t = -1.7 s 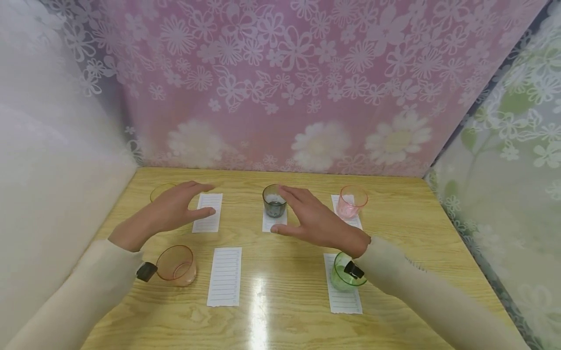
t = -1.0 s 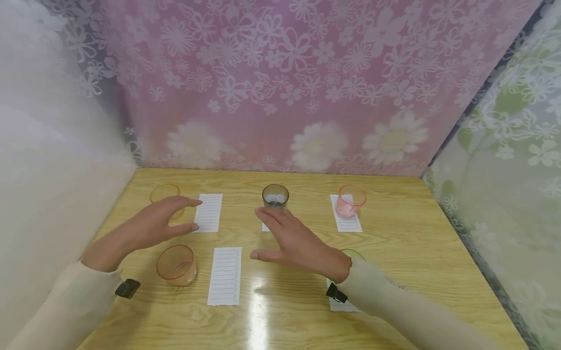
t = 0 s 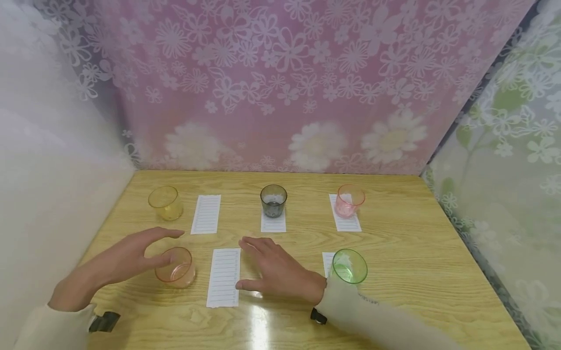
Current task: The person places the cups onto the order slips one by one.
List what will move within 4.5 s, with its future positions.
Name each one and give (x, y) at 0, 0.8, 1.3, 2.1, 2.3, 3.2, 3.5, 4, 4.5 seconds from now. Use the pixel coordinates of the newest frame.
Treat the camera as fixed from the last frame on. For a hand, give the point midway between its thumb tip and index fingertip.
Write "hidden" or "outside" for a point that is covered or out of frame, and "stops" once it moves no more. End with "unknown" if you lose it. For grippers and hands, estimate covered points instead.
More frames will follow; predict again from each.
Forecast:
orange-pink translucent cup: (176, 267) (176, 267) (175, 268) (182, 265) (185, 263) (200, 263) (205, 264) stops
left hand: (187, 244) (187, 261) (188, 265) (195, 261) (198, 260) (213, 258) (218, 260) stops
right hand: (244, 262) (239, 270) (237, 273) unknown

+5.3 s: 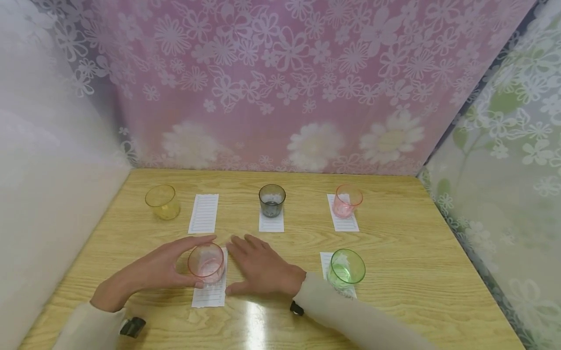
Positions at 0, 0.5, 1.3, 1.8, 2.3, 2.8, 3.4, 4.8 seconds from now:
left hand: (218, 259) (205, 237) (182, 209) (171, 201) (163, 193) (162, 192) (165, 192) (170, 195)
right hand: (233, 264) (243, 237) (240, 219) (233, 217) (223, 218) (220, 216) (217, 216) unknown

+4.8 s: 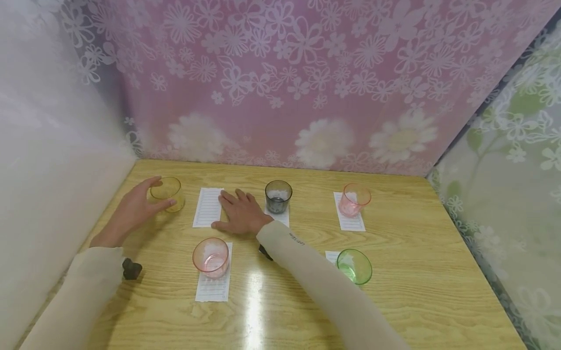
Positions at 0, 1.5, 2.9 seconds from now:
yellow translucent cup: (167, 194) (177, 188) (196, 195)
left hand: (176, 187) (186, 183) (204, 188)

